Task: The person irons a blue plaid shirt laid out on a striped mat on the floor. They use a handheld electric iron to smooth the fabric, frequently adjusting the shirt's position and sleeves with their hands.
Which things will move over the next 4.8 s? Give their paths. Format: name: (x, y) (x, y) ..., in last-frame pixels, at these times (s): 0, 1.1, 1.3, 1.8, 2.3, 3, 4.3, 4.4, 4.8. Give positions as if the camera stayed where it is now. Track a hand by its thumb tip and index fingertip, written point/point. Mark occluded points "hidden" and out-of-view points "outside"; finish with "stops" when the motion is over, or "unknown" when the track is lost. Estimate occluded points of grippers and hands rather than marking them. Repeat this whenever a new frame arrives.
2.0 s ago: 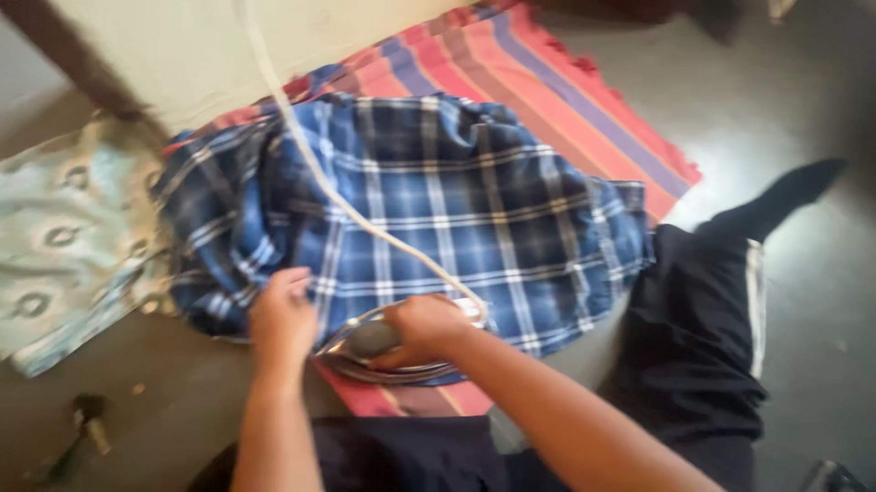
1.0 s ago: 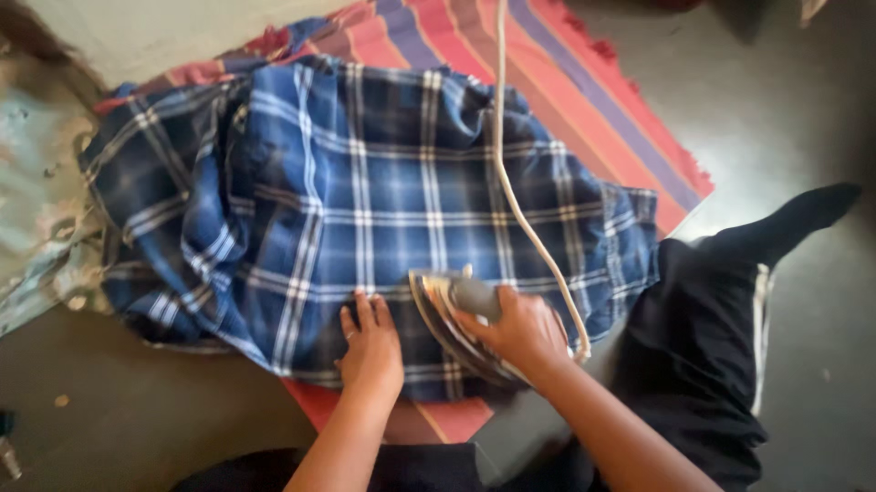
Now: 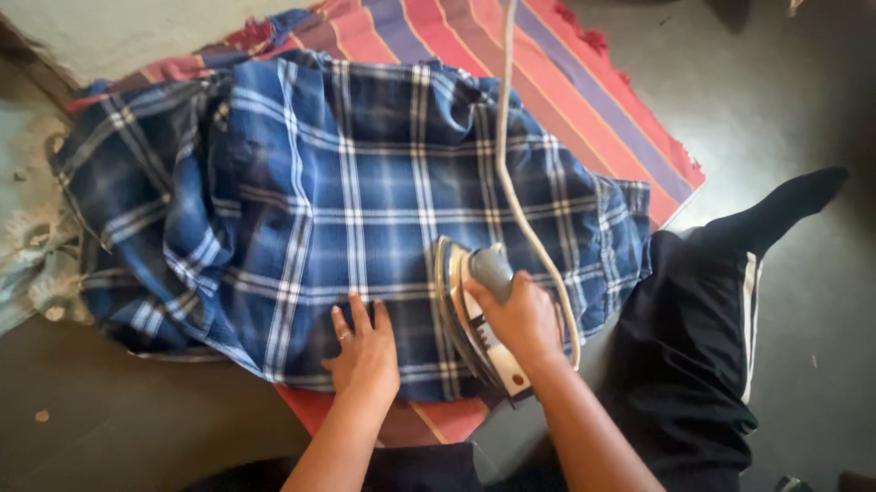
electric iron with grey handle: (493, 314) (413, 335) (370, 260) (361, 300) (407, 368) (436, 276) (434, 265) (429, 233) (410, 225)
left hand: (381, 357)/(377, 302) (287, 300)/(274, 278) (278, 297)/(275, 269) (227, 284)/(227, 263) (291, 290)/(298, 274) (332, 333)/(345, 316) (362, 322)/(343, 306) (363, 317)/(342, 306) (347, 305)/(329, 303)
right hand: (466, 286)/(512, 291) (376, 315)/(427, 309) (331, 231)/(387, 225) (321, 268)/(368, 264) (412, 406)/(425, 364) (407, 266)/(450, 251) (405, 254)/(449, 247) (397, 213)/(438, 202) (384, 212)/(420, 195)

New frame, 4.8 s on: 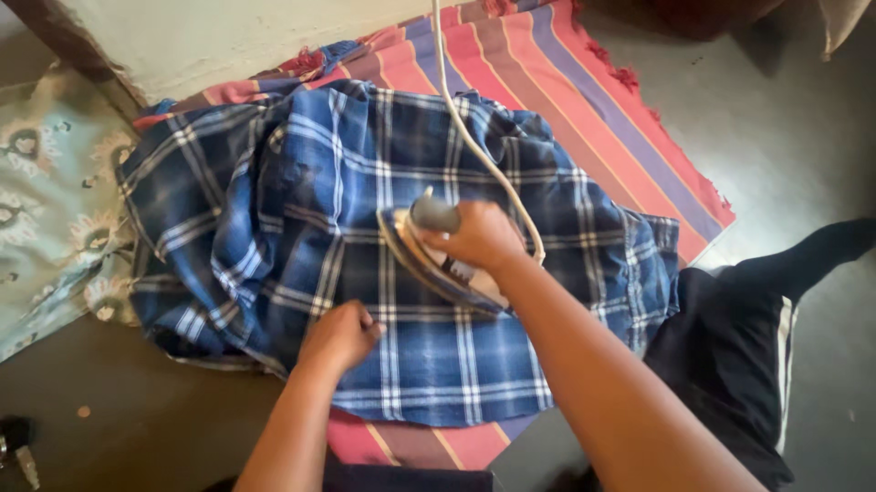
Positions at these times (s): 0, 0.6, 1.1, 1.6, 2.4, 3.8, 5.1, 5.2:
electric iron with grey handle: (445, 253) (446, 313) (399, 215) (451, 353) (387, 282) (472, 324) (474, 383) (477, 383)
blue plaid shirt: (397, 249) (396, 257) (420, 261) (432, 258) (408, 265) (396, 250) stops
left hand: (381, 327)/(363, 324) (338, 280)/(340, 302) (337, 293)/(333, 316) (286, 267)/(302, 287) (333, 284)/(338, 299) (473, 301)/(452, 267) (412, 386)/(387, 356) (352, 411)/(334, 383)
right hand: (422, 240)/(456, 224) (411, 306)/(450, 293) (360, 185)/(397, 183) (409, 349)/(448, 333) (371, 253)/(406, 244) (523, 347)/(526, 321) (522, 401)/(518, 380) (503, 401)/(499, 373)

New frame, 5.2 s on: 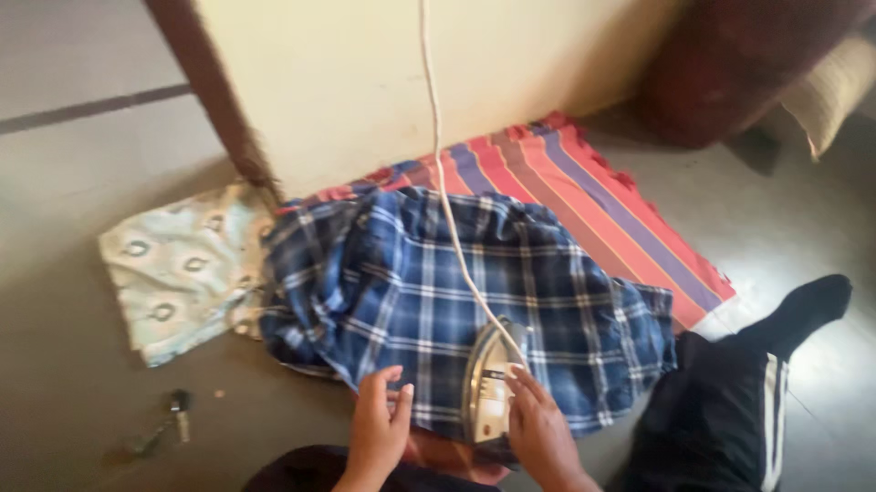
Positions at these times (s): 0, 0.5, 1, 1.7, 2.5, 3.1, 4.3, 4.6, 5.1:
electric iron with grey handle: (495, 383) (487, 390) (478, 394) (483, 358) (466, 308) (469, 302) (469, 298) (466, 271) (476, 325)
blue plaid shirt: (463, 309) (442, 320) (466, 337) (495, 255) stops
left hand: (409, 388)/(399, 370) (320, 389)/(305, 377) (356, 386)/(343, 381) (523, 326)/(513, 327) (493, 278)/(481, 278) (478, 267)/(472, 271) (485, 268)/(474, 266) (478, 241)/(467, 242) (486, 289)/(474, 298)
right hand: (514, 398)/(513, 378) (492, 408)/(521, 364) (478, 405)/(498, 373) (464, 347)/(462, 328) (463, 313)/(461, 307) (458, 299)/(461, 292) (460, 301)/(466, 298) (456, 269)/(460, 267) (458, 337)/(462, 328)

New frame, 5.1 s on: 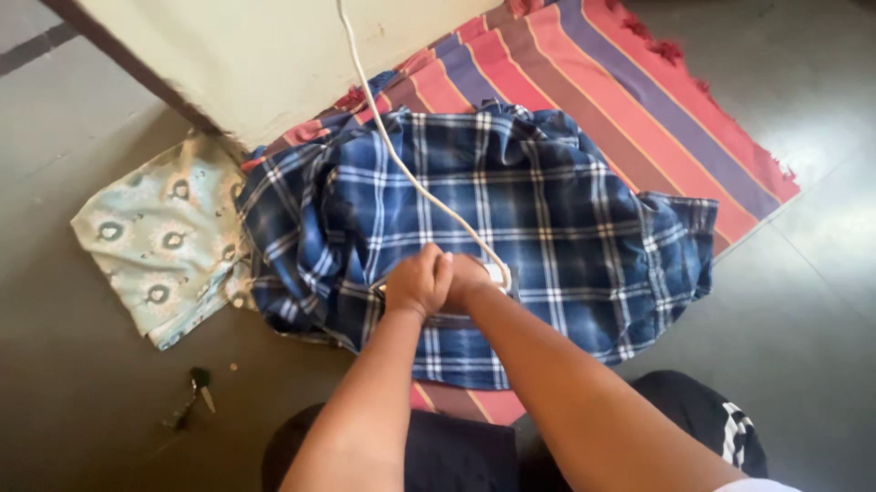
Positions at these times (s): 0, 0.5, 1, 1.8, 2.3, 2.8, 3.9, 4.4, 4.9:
electric iron with grey handle: (445, 287) (453, 360) (460, 355) (418, 311) (415, 253) (418, 321) (427, 267) (447, 309) (442, 227)
blue plaid shirt: (468, 243) (475, 263) (475, 274) (466, 262) (466, 250) (448, 253) stops
left hand: (450, 253)/(440, 259) (358, 342)/(353, 334) (367, 382)/(355, 355) (371, 367)/(367, 363) (391, 363)/(360, 342) (388, 361)/(354, 339) (380, 362)/(345, 342) stops
right hand: (427, 299)/(435, 285) (411, 365)/(449, 344) (417, 358)/(455, 334) (385, 270)/(416, 271) (392, 200)/(421, 222) (386, 297)/(416, 287) (394, 233)/(433, 241) (416, 285)/(452, 286) (412, 196)/(448, 210)

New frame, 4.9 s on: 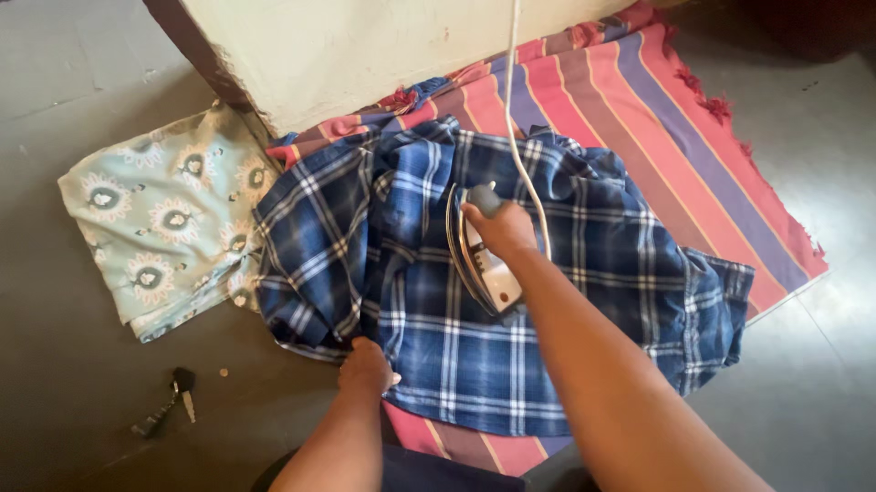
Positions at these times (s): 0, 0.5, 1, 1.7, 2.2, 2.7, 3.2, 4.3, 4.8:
electric iron with grey handle: (489, 249) (526, 363) (507, 267) (494, 344) (475, 283) (475, 262) (481, 260) (509, 262) (493, 338)
right hand: (464, 212)/(494, 230) (494, 355)/(523, 331) (478, 234)/(514, 234) (463, 355)/(489, 331) (443, 247)/(479, 258) (440, 225)/(478, 233) (450, 230)/(482, 233) (482, 225)/(517, 234) (462, 341)/(488, 322)

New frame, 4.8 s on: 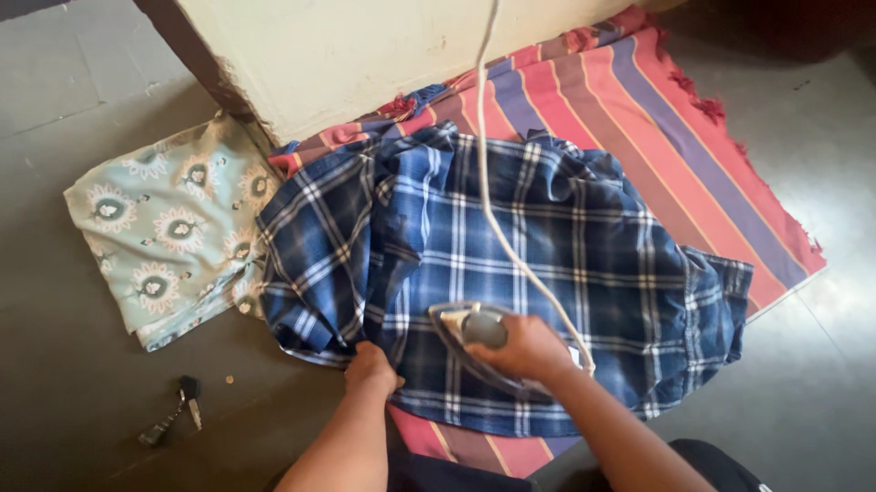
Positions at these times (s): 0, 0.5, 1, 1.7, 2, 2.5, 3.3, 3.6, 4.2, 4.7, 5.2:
electric iron with grey handle: (501, 348) (490, 287) (488, 285) (536, 288) (530, 263) (495, 348) (467, 264) (480, 358) (619, 429) (617, 349) (663, 150)
left hand: (400, 381)/(362, 355) (402, 380)/(363, 354) (399, 378)/(361, 351) (401, 375)/(364, 349) (397, 374)/(361, 349) (397, 376)/(362, 347) (400, 374)/(361, 344) (402, 364)/(371, 339) (367, 380)/(348, 364) (478, 405)/(427, 329) (482, 389)/(424, 315)
right hand: (471, 352)/(495, 332) (463, 258)/(499, 261) (462, 275)/(490, 266) (515, 249)/(543, 262) (506, 227)/(532, 248) (464, 354)/(493, 337) (436, 225)/(471, 233) (444, 367)/(479, 345) (601, 456)/(618, 415) (593, 331)/(622, 317) (642, 140)/(670, 126)

